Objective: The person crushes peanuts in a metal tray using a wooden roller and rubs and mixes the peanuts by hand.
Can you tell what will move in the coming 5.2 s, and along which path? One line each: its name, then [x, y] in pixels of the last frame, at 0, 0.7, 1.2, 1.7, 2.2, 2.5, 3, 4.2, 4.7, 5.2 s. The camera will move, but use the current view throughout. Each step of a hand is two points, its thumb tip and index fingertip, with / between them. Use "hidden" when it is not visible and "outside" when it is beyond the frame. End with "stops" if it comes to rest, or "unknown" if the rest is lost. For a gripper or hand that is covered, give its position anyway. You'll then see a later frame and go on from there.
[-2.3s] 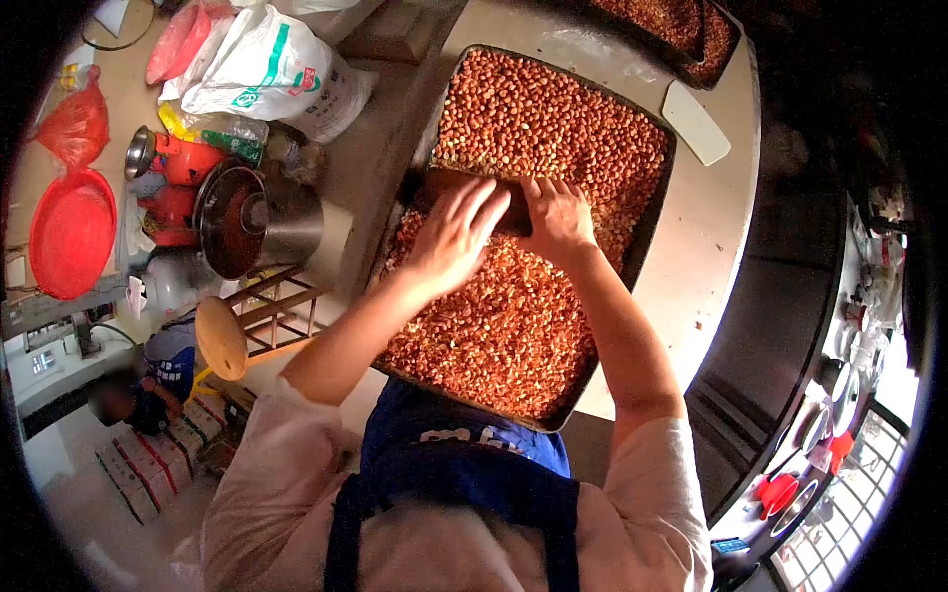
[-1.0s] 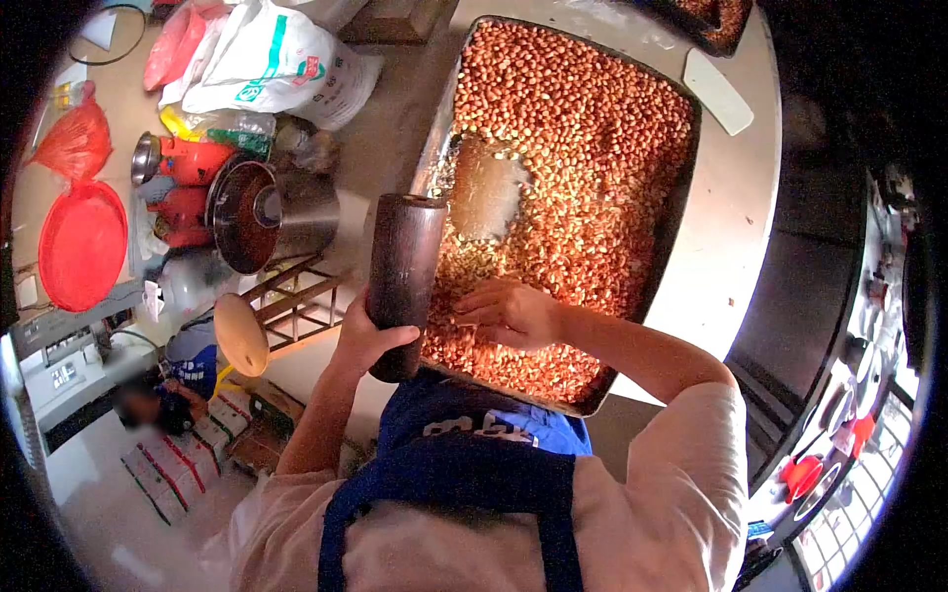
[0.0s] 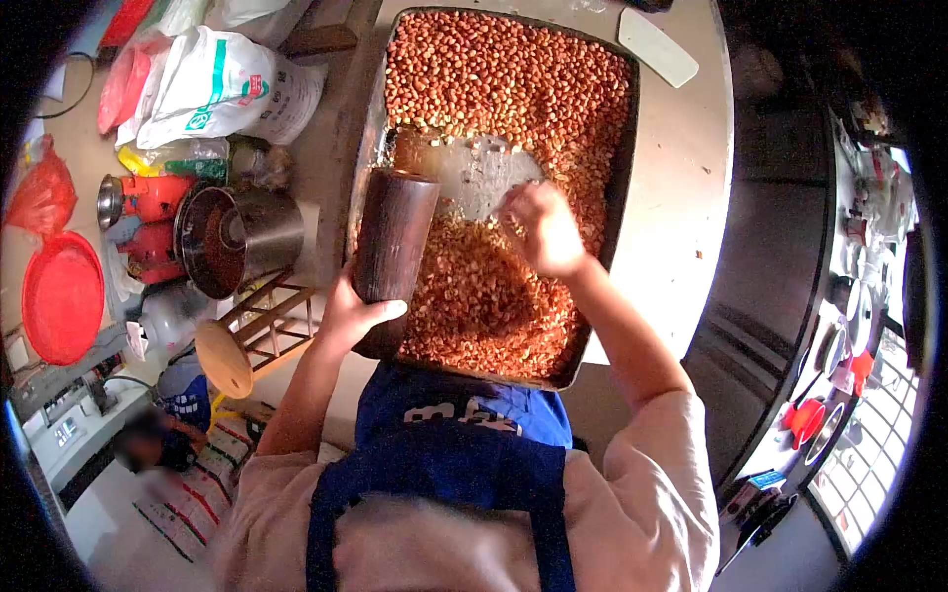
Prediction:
dark wooden roller: [391, 255] [441, 196] [507, 205] [476, 204] [476, 204] [476, 204] [470, 210] [452, 212] [441, 213] [442, 182]
left hand: [406, 306]/[392, 261] [412, 250]/[392, 177] [469, 217]/[498, 163] [441, 93]/[413, 46] [479, 111]/[468, 73] [469, 121]/[442, 77] [525, 238]/[521, 181] [451, 226]/[433, 170] [446, 247]/[429, 183] [464, 200]/[438, 128]
right hand: [509, 227]/[504, 209] [525, 260]/[528, 245] [557, 224]/[564, 202] [561, 91]/[595, 60] [491, 121]/[513, 82] [588, 83]/[625, 76] [574, 123]/[605, 111] [503, 210]/[528, 188] [483, 226]/[509, 199] [473, 175]/[518, 154]

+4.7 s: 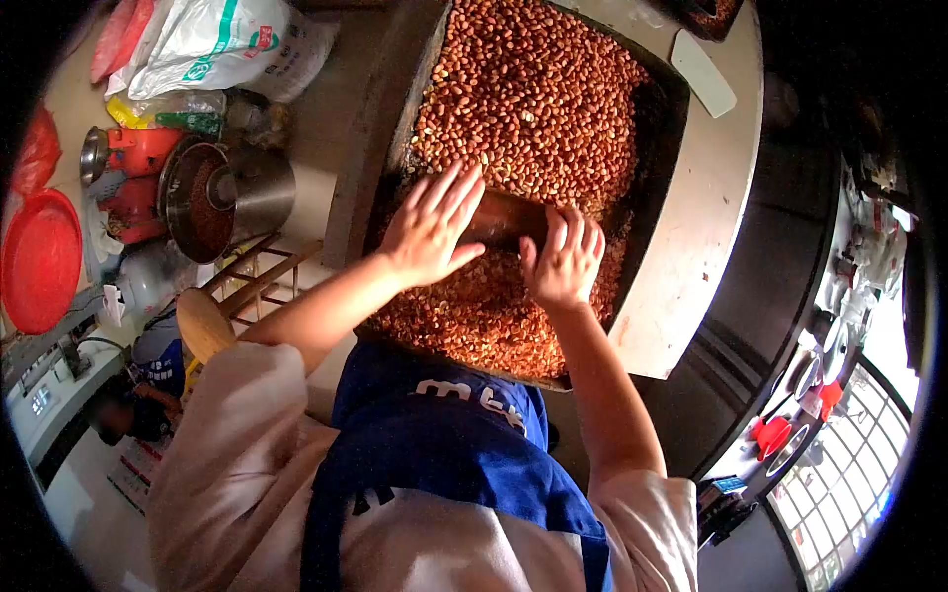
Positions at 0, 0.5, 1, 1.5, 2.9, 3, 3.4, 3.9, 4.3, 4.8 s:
dark wooden roller: [499, 219] [503, 186] [546, 233] [590, 174] [492, 153] [505, 122] [480, 184] [486, 134] [500, 106] [503, 159]
left hand: [486, 248]/[478, 178] [510, 202]/[494, 120] [509, 245]/[537, 200] [584, 140]/[555, 68] [491, 148]/[479, 82] [508, 57]/[460, 16] [462, 225]/[450, 153] [503, 125]/[481, 54] [510, 59]/[469, 7] [461, 170]/[494, 111]
right hand: [528, 233]/[556, 208] [524, 177]/[568, 161] [564, 263]/[594, 217] [598, 126]/[638, 98] [508, 150]/[548, 105] [535, 81]/[584, 44] [499, 217]/[524, 171] [525, 122]/[563, 109] [537, 75]/[583, 63] [529, 186]/[550, 134]

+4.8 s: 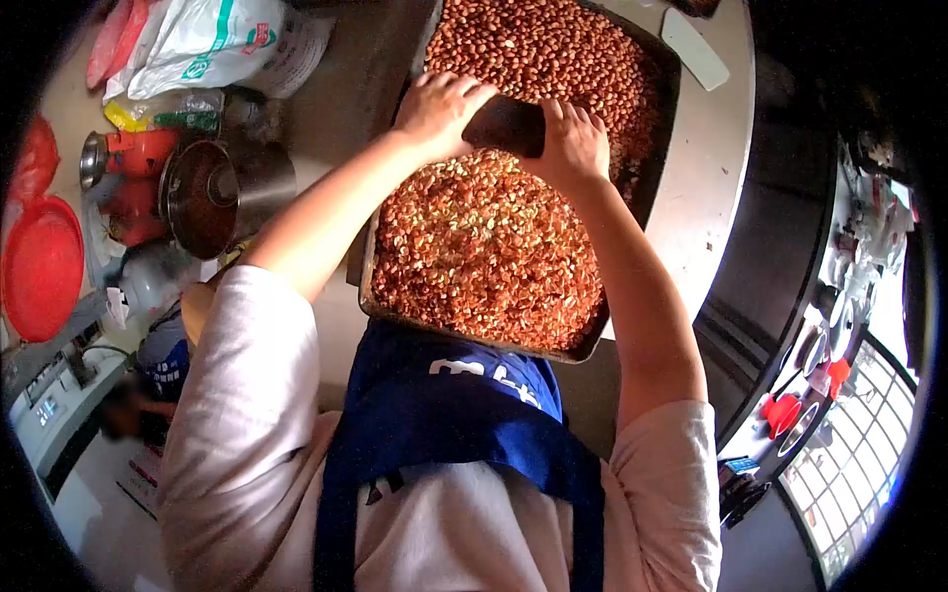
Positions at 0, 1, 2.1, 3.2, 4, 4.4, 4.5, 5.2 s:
dark wooden roller: [504, 124] [585, 137] [595, 139] [490, 138] [516, 73] [486, 119] [501, 89] [510, 58]
left hand: [462, 142]/[493, 84] [584, 140]/[572, 80] [571, 145]/[586, 109] [486, 167]/[458, 97] [508, 24]/outside [493, 142]/[469, 75] [498, 87]/[474, 33] [504, 11]/outside
right hand: [530, 154]/[548, 103] [595, 130]/[631, 107] [602, 165]/[630, 119] [508, 152]/[530, 113] [542, 46]/[571, 18] [511, 131]/[543, 98] [527, 88]/[559, 62] [536, 7]/outside

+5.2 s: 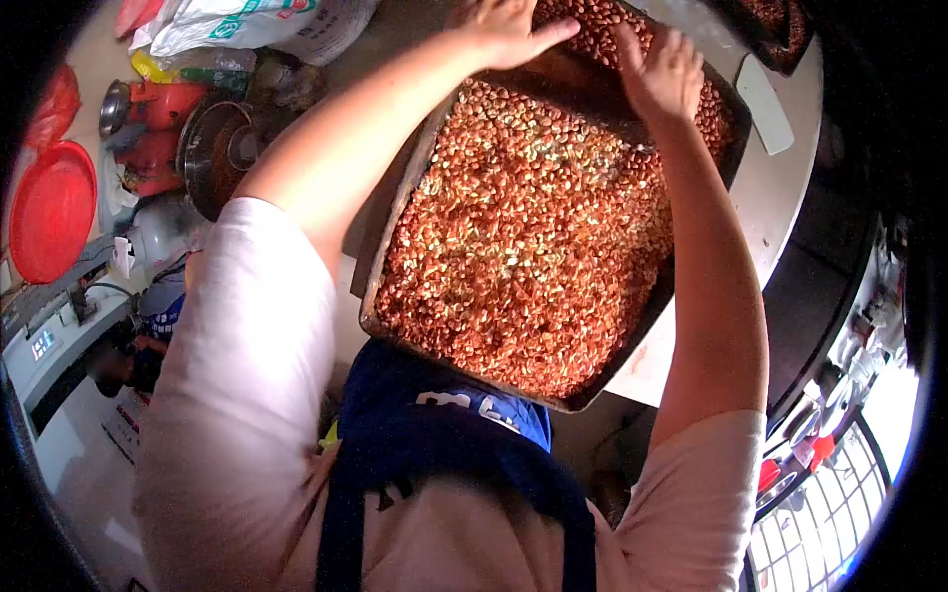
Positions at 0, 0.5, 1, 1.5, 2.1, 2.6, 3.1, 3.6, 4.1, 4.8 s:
dark wooden roller: [569, 83] [549, 113] [543, 135] [542, 168] [564, 80] [560, 93] [602, 173] [658, 140] [660, 125] [657, 149]
left hand: [574, 27]/outside [554, 104]/[528, 22] [512, 144]/[535, 80] [537, 179]/[523, 94] [568, 16]/outside [573, 60]/outside [540, 159]/[599, 124] [679, 107]/[650, 29] [683, 80]/[654, 2] [677, 136]/[657, 52]
right hand: [612, 31]/[666, 22] [581, 93]/[630, 75] [559, 173]/[603, 117] [572, 171]/[624, 124] [608, 34]/[661, 29] [595, 54]/[655, 47] [616, 218]/[655, 158] [685, 102]/[727, 99] [704, 79]/[734, 77] [684, 127]/[719, 112]

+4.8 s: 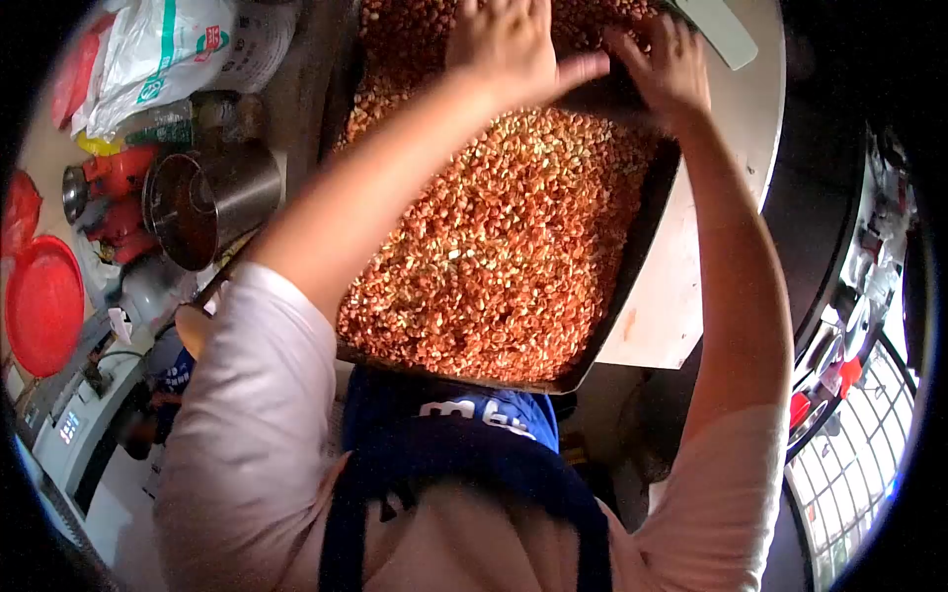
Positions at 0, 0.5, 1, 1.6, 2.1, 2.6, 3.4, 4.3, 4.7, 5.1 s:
dark wooden roller: [590, 90] [596, 76] [536, 100] [465, 50] [458, 45] [465, 72] [567, 57] [575, 126] [451, 99] [457, 35]
left hand: [604, 69]/outside [604, 16]/outside [488, 129]/[506, 60] [457, 24]/outside outside [471, 50]/outside outside [551, 162]/[565, 78] [416, 129]/[422, 51] outside
right hand: [620, 58]/[659, 31] [616, 45]/[658, 15] [576, 140]/[593, 64] outside [494, 2]/outside [483, 50]/[549, 8] outside [583, 152]/[635, 92] [490, 134]/[519, 61] outside

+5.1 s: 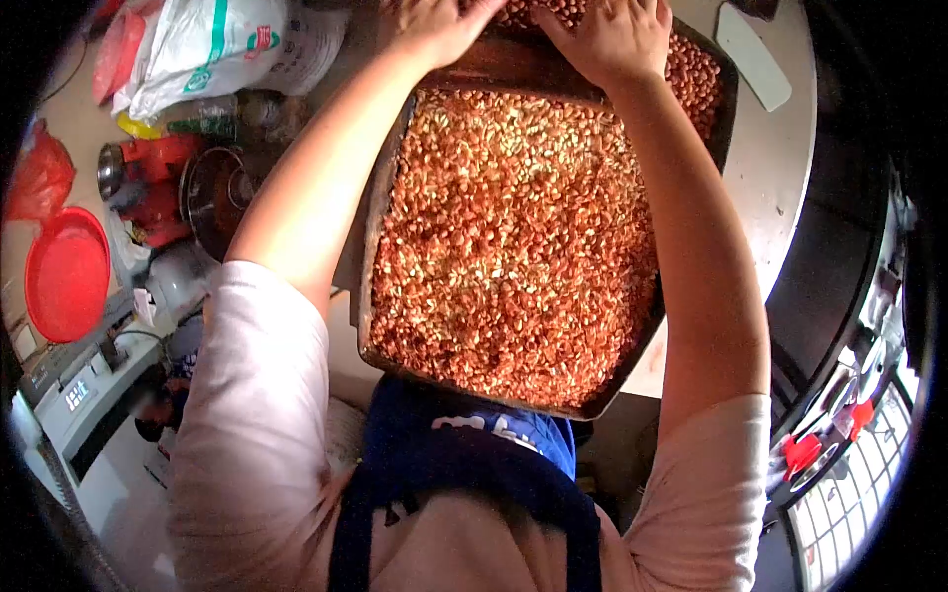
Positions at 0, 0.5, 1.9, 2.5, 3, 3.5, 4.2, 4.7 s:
dark wooden roller: [515, 64] [511, 68] [635, 90] [633, 111] [629, 173] [628, 184] [615, 169] [626, 186]
left hand: outside [504, 9]/outside [646, 34]/outside [648, 77]/outside [600, 223]/[606, 144] [601, 215]/[603, 154] [578, 189]/[600, 115] [590, 201]/[607, 129]
right hand: [545, 12]/outside [538, 16]/outside [684, 41]/[713, 16] [652, 76]/[686, 69] [763, 174]/[775, 166] [756, 165]/[754, 164] [726, 262]/[726, 262] [680, 233]/[692, 200]

